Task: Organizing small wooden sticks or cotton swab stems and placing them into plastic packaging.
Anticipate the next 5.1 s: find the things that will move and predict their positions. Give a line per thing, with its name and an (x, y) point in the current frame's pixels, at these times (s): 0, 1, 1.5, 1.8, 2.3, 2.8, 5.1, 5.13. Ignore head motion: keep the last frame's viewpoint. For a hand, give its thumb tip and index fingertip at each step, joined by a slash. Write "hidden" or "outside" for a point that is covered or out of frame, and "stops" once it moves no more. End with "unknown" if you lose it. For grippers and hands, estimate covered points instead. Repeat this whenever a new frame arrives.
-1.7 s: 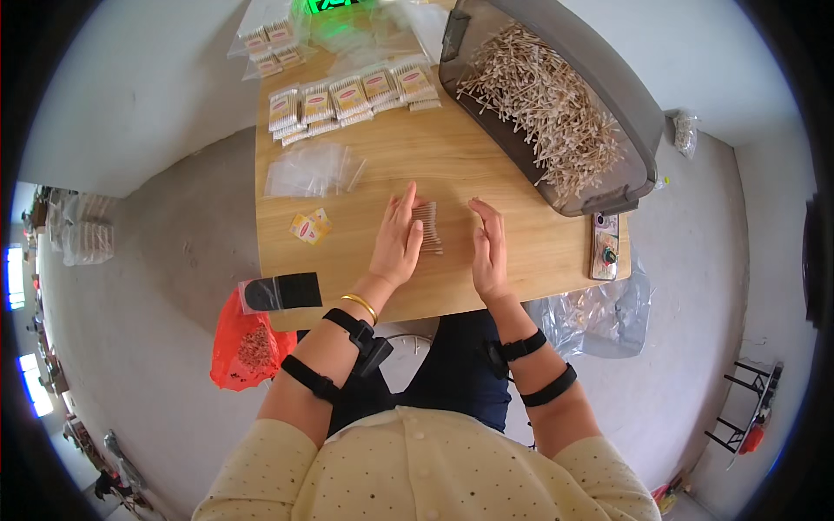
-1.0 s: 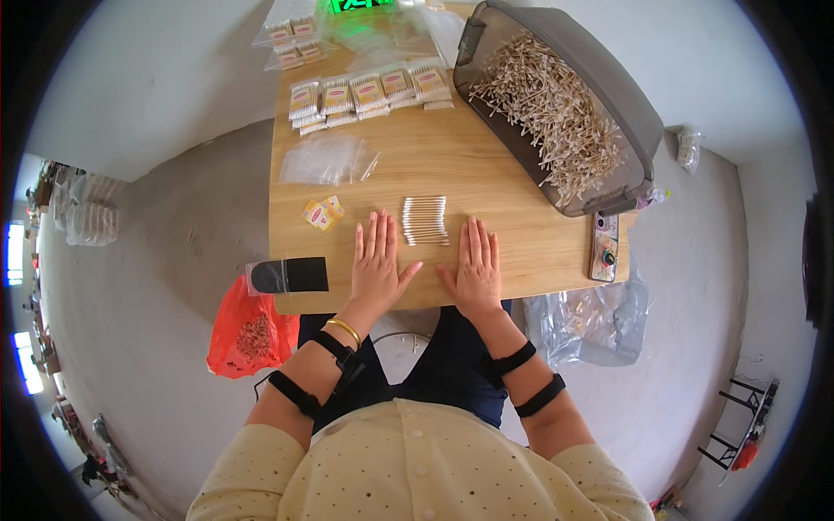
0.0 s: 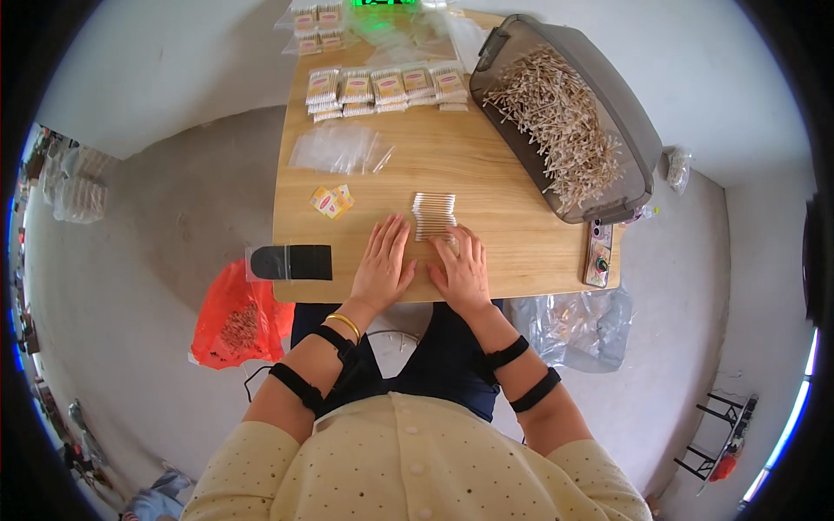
row of cotton swabs: (435, 219) (434, 219) (434, 220) (435, 221) (434, 220) (434, 222) (431, 235) (431, 235)
left hand: (412, 261)/(407, 221) (417, 262)/(423, 232) (417, 263)/(424, 235) (416, 262)/(413, 228) stops
right hand: (434, 267)/(434, 238) (443, 234)/(443, 223) (439, 224)/(442, 220) (442, 232)/(441, 228) (449, 240)/(444, 235) (444, 254)/(437, 242) (444, 216)/(433, 211) (444, 217)/(433, 211)

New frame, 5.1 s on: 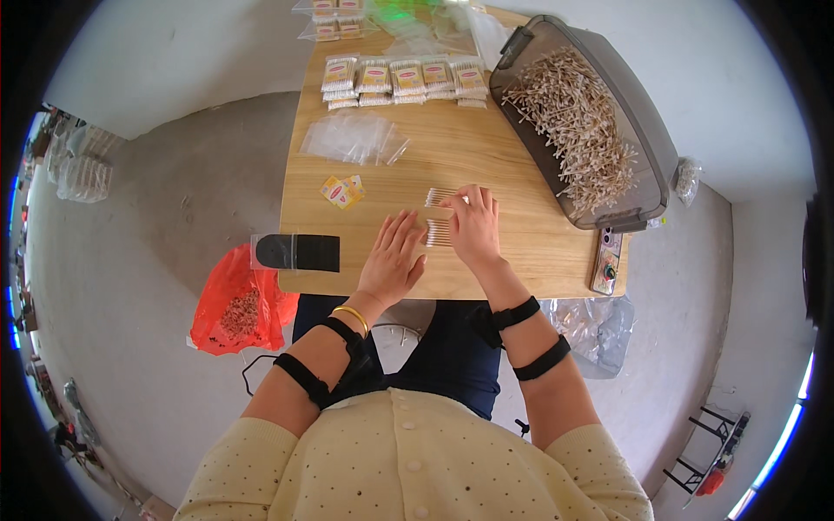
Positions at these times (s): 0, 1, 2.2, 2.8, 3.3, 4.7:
single cotton swab: hidden hidden hidden (435, 221) (422, 254) (292, 319)
left hand: (424, 256)/(424, 228) (426, 256)/(419, 218) (425, 247)/(419, 208) (431, 252)/(429, 219) (416, 260)/(409, 256) (292, 328)/(290, 318)
right hand: (456, 214)/(446, 207) (463, 226)/(453, 215) (424, 256)/(451, 213) (442, 215)/(442, 214) (429, 261)/(433, 258) (462, 207)/(457, 200)

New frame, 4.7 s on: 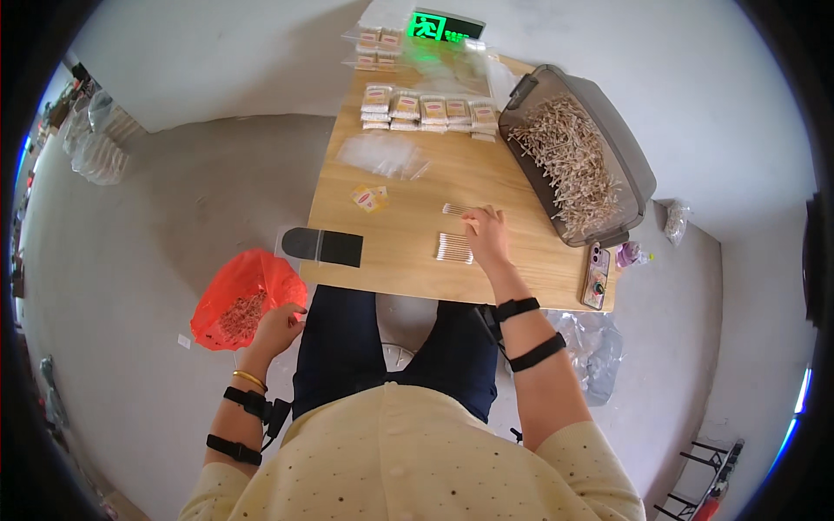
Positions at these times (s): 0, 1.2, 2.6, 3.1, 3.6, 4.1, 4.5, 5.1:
left hand: (300, 325)/(299, 315) (414, 285)/(408, 264) stops
right hand: (469, 226)/(465, 219) (450, 289)/(452, 263) (445, 277)/(450, 256) (446, 272)/(451, 251) (451, 274)/(452, 258) (449, 278)/(448, 265) unknown

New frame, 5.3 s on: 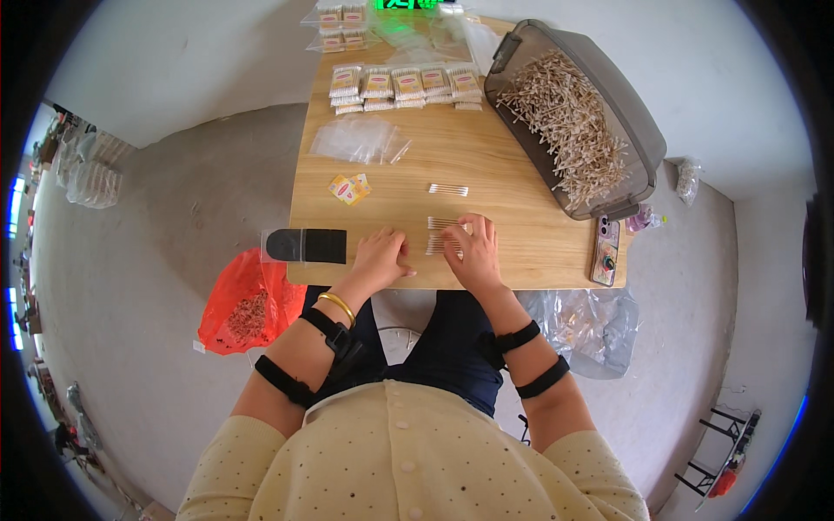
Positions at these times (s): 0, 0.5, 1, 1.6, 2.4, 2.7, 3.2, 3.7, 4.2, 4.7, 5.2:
row of cotton swabs: (443, 237) (443, 237) (443, 236) (444, 239) (415, 239) (393, 237) (356, 233) (344, 235) (333, 237) (320, 241) hidden
yellow label card: (344, 189) (344, 189) (344, 189) (344, 189) (342, 189) (348, 191) (349, 228) (353, 228) (332, 231) (320, 238) (322, 238)
left hand: (412, 274)/(400, 253) (412, 274)/(400, 253) (411, 273)/(400, 253) (433, 260)/(413, 216) (332, 190)/(322, 174) (346, 193)/(332, 185) (343, 225)/(340, 227) (343, 223)/(325, 218) (310, 246)/(301, 243) (307, 243)/(301, 245) (306, 239)/(303, 226)
right hand: (448, 246)/(447, 235) (449, 237)/(446, 229) (451, 234)/(446, 222) (441, 263)/(463, 217) (403, 264)/(433, 217) unknown

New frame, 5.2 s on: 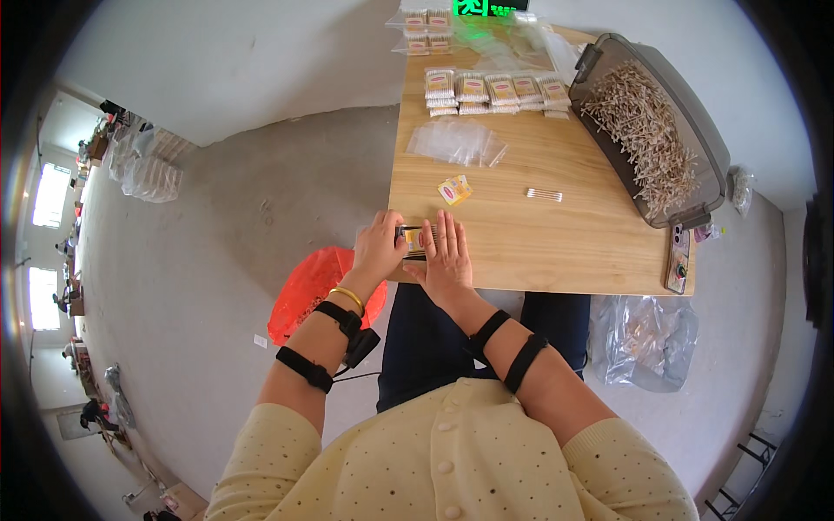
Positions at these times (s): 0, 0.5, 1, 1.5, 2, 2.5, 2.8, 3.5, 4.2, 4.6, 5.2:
row of cotton swabs: hidden hidden hidden hidden hidden (418, 242) (417, 242) (403, 242) (390, 243) (391, 244) (385, 243)
yellow label card: (416, 238) (419, 238) (421, 239) (421, 239) (419, 239) (418, 240) (415, 239) (401, 241) (391, 242) (394, 243) (385, 243)
left hand: (399, 238)/(396, 225) (400, 236)/(403, 223) (411, 250)/(413, 228) (407, 240)/(410, 230) (406, 248)/(396, 245) (402, 244)/(394, 244) (401, 242)/(393, 244) (389, 244)/(378, 237) (362, 224)/(373, 242) (374, 223)/(378, 239) (361, 230)/(339, 227)

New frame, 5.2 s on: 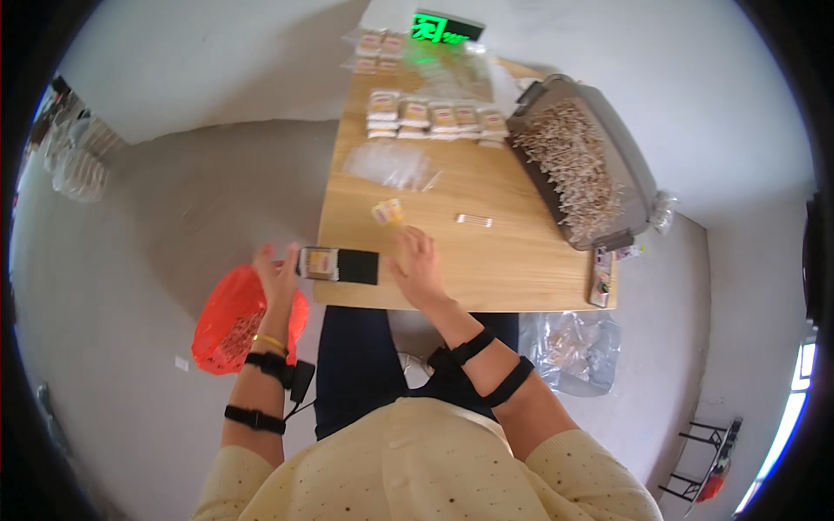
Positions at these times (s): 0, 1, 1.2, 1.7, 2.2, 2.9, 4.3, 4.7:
small bunch of cotton swabs: (474, 220) (471, 226) (468, 235) (469, 248) (468, 246) (464, 255) stops
handful of loose cotton swabs: hidden (577, 218) (564, 215) (482, 204) (489, 205) (483, 225) (480, 235) (475, 250)
left hand: (292, 249)/(270, 244) (477, 257)/(477, 221) (471, 269)/(473, 233) (464, 276)/(471, 241) (473, 225)/(472, 191) (462, 261)/(463, 222) (466, 262)/(467, 223) (459, 279)/(462, 241)
right hand: (387, 260)/(397, 232) (567, 224)/(568, 219) (556, 221)/(555, 217) (478, 204)/(479, 195) (501, 237)/(514, 211) (501, 230)/(493, 213) (491, 239)/(491, 231) (506, 236)/(509, 233)

